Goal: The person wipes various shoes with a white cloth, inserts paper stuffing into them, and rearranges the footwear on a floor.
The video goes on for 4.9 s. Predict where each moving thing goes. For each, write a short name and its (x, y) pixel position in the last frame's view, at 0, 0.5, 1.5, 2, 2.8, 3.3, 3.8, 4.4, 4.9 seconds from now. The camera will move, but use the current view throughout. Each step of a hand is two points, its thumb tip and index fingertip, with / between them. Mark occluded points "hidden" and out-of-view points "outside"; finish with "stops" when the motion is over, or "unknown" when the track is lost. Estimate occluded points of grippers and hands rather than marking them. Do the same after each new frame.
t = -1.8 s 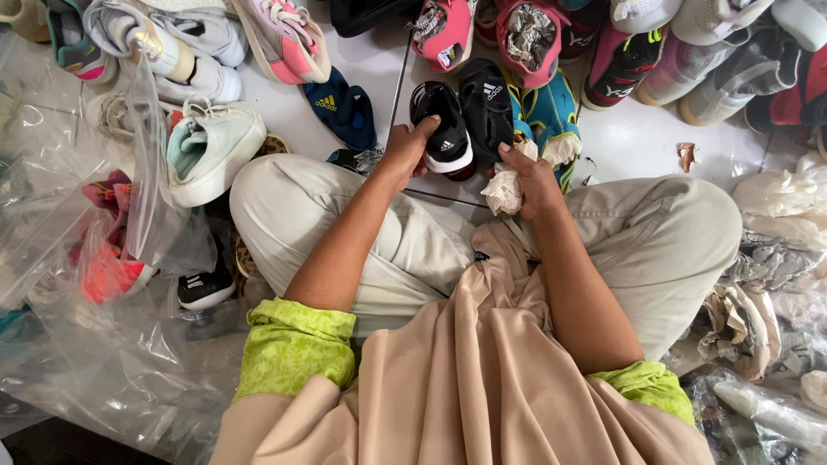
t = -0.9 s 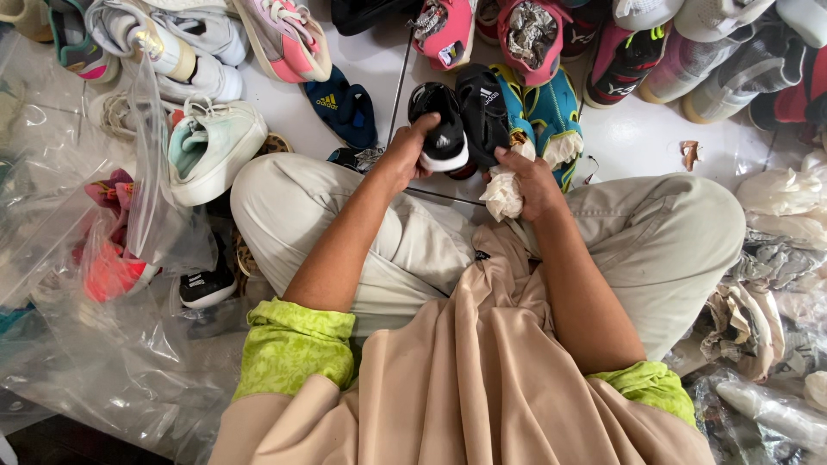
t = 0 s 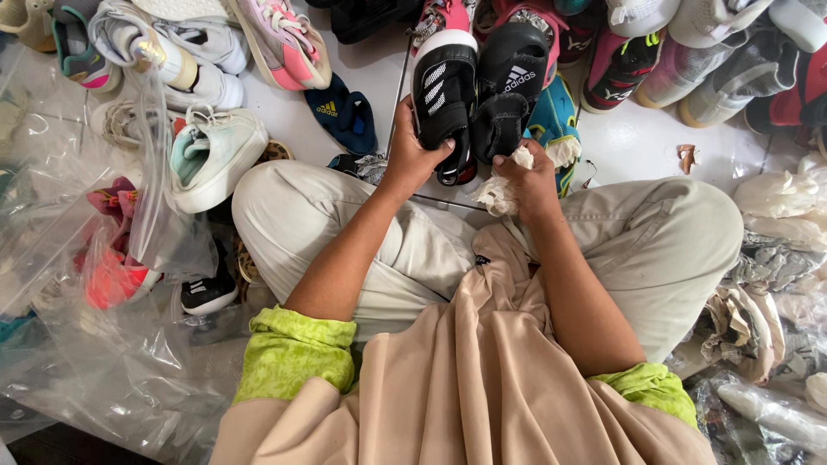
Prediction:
black shoe with white stripes and sole: (443, 93) (447, 91) (438, 89) (434, 94) (435, 107) (429, 117) (416, 123) stops
black Adidas sandal: (508, 90) (511, 89) (504, 83) (500, 87) (495, 89) (498, 113) (490, 107) stops
black and turquoise sandal: (348, 164) (348, 164) (348, 164) (348, 164) (348, 164) (348, 164) (348, 164) (347, 146) (375, 115)
left hand: (447, 140)/(417, 90) (450, 137)/(417, 86) (438, 126)/(416, 79) (430, 117)/(410, 83) (438, 119)/(418, 100) (466, 134)/(421, 114) (364, 135)/(350, 127) (372, 122)/(351, 108) (343, 48)/(329, 74)
right hand: (489, 159)/(502, 149) (492, 158)/(505, 149) (496, 157)/(506, 140) (491, 161)/(499, 145) (496, 158)/(512, 144) (502, 162)/(518, 157) (492, 154)/(505, 151) (490, 153)/(505, 151) (495, 157)/(509, 157)

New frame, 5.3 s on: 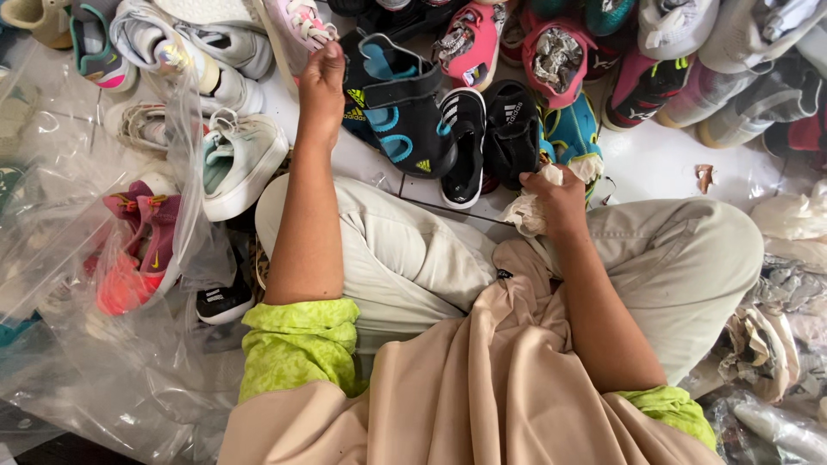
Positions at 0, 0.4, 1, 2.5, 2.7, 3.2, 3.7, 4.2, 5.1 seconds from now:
black Adidas sandal: (510, 132) (521, 137) (527, 146) (523, 135) stops
black and turquoise sandal: (398, 106) (405, 60) (483, 119) (484, 131) stops
pink high-top sneaker: (297, 31) (297, 31) (297, 31) (290, 40) (302, 37) (297, 22) (303, 31) (300, 46) (290, 69)
left hand: (334, 46)/(349, 48) (309, 62)/(338, 68) (468, 176)/(470, 180) (343, 50)/(334, 32) (350, 76)/(310, 40) (300, 58)/(290, 49) (336, 81)/(293, 51) (293, 59)/(299, 48) (288, 81)/(276, 79)
right hand: (523, 175)/(537, 178) (539, 181)/(553, 180) (529, 185)/(542, 174) (517, 177)/(528, 173) stops

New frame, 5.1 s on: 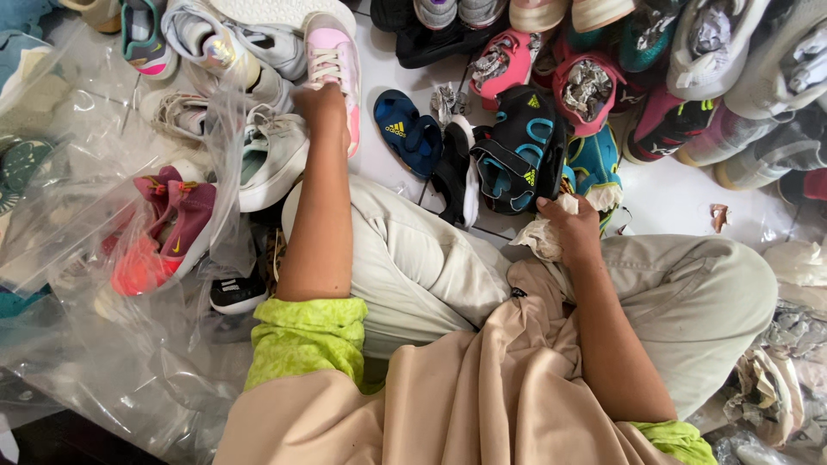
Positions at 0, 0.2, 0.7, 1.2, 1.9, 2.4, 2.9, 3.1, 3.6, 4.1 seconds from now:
crumpled white paper: (541, 234) (539, 233) (537, 233) (536, 235) (535, 239) (534, 235) (538, 236) (530, 235) (534, 284) hidden
pink high-top sneaker: (331, 75) (330, 86) (330, 86) (330, 86) (330, 86) (330, 86) (330, 86) (330, 86) (330, 86) (325, 93)
pink high-top sneaker with looped laces: hidden hidden outside outside outside outside outside outside (491, 282) (486, 248)
grey shoe with purple lining: (435, 12) (435, 12) outside (462, 73) (443, 80) stops
left hand: (328, 86)/(316, 84) (383, 54)/(343, 36) (434, 12)/outside (485, 116)/(469, 123) outside unknown
right hand: (540, 200)/(552, 201) (537, 199)/(547, 200) (537, 195)/(559, 197) (533, 201)/(548, 199) (537, 200)/(557, 201) (533, 199)/(545, 200) (538, 199)/(551, 204) (533, 202)/(558, 195) (514, 302)/(527, 257) (497, 288)/(517, 263)

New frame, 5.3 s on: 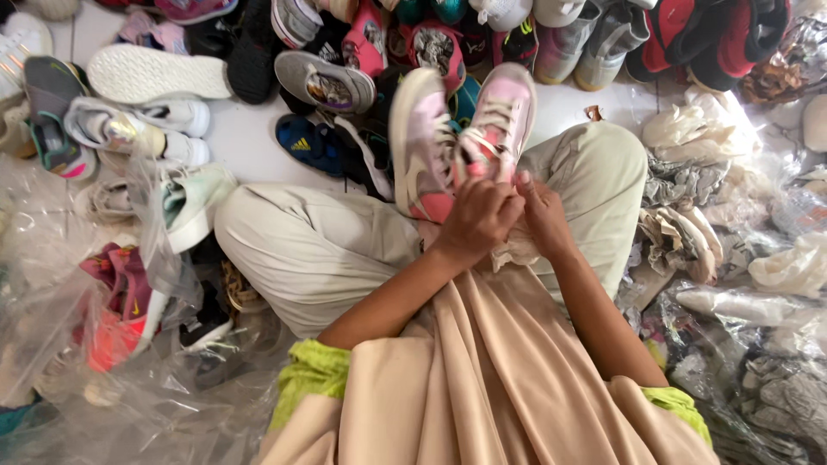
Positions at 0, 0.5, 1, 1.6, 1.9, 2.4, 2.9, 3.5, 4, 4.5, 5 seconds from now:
crumpled white paper: (517, 243) (522, 223) (525, 161) (506, 157) (497, 156) (485, 153) (484, 180) (531, 161) (450, 167) (497, 137) (463, 102)
pink high-top sneaker: (423, 142) (439, 140) (460, 111) (461, 144) (463, 146) (451, 128) (462, 131) (437, 127) (424, 129) stops
pink high-top sneaker with looped laces: (495, 127) (490, 148) (378, 129) (351, 127) (352, 139) (372, 144) (391, 108) (340, 129) stops
left hand: (520, 193)/(515, 196) (466, 210)/(445, 171) (352, 177)/(342, 159) (369, 162)/(369, 150) (363, 152)/(358, 145) (374, 169)/(381, 163) (462, 150)/(432, 123) (449, 202)/(451, 167) (429, 168)/(424, 163) (451, 125)/(445, 128) (428, 117)/(434, 122)
right hand: (524, 172)/(513, 195) (501, 176)/(515, 157) (505, 146)/(512, 132) (492, 190)/(497, 163) (488, 189)/(491, 174) (471, 160)/(477, 138) (474, 178)/(479, 160) (556, 95)/(524, 117) (458, 180)/(470, 140) (512, 151)/(522, 131) (472, 132)/(490, 116)

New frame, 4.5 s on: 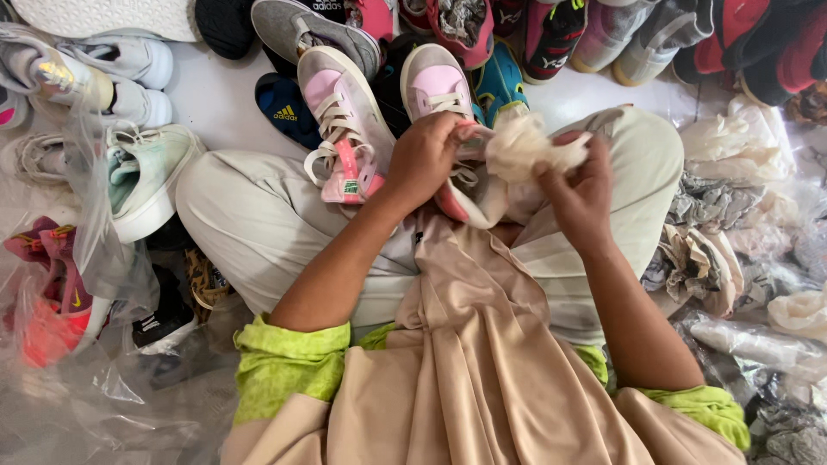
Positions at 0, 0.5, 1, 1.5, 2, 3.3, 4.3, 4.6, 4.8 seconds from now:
crumpled white paper: (527, 149) (505, 113) (508, 157) (539, 173) hidden hidden (529, 182) (527, 195) (514, 212)
left hand: (474, 128)/(464, 128) (447, 114)/(452, 119) (451, 132)/(455, 104) (436, 127)/(457, 111) (454, 146)/(457, 131) (463, 146)/(461, 125) (462, 146)/(477, 116) (438, 135)/(443, 109) (453, 142)/(459, 148)
right hand: (542, 168)/(559, 146) (510, 151)/(539, 139) (503, 185)/(509, 151) (464, 160)/(480, 107) (477, 162)/(494, 125) (460, 162)/(469, 136) (522, 138)/(517, 133) (523, 148)/(527, 130) (482, 170)/(496, 134)

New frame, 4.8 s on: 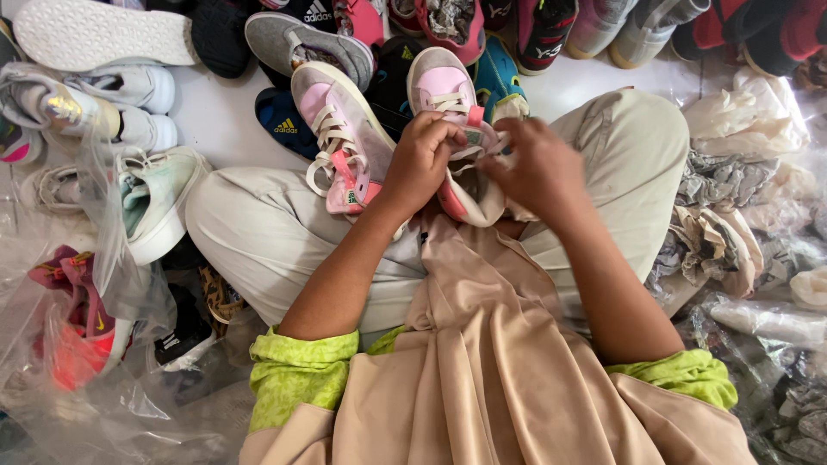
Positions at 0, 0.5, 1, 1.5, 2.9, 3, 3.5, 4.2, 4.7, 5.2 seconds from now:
crumpled white paper: (519, 204) (515, 210) (527, 182) (448, 141) hidden hidden hidden hidden hidden hidden
left hand: (453, 139)/(458, 144) (487, 169)/(460, 134) (450, 156)/(441, 123) (436, 140)/(450, 122) (465, 151)/(473, 143) (466, 151)/(474, 142) (457, 138)/(464, 128) (461, 140)/(470, 127) (455, 138)/(461, 119) (450, 141)/(450, 125)
right hand: (484, 165)/(495, 127) (483, 163)/(487, 136) (523, 131)/(532, 115) (436, 205)/(432, 154) (484, 197)/(469, 179) (476, 183)/(467, 176) (468, 172)/(465, 157) (469, 140)/(485, 109) (482, 146)/(488, 96) (587, 120)/(581, 109)

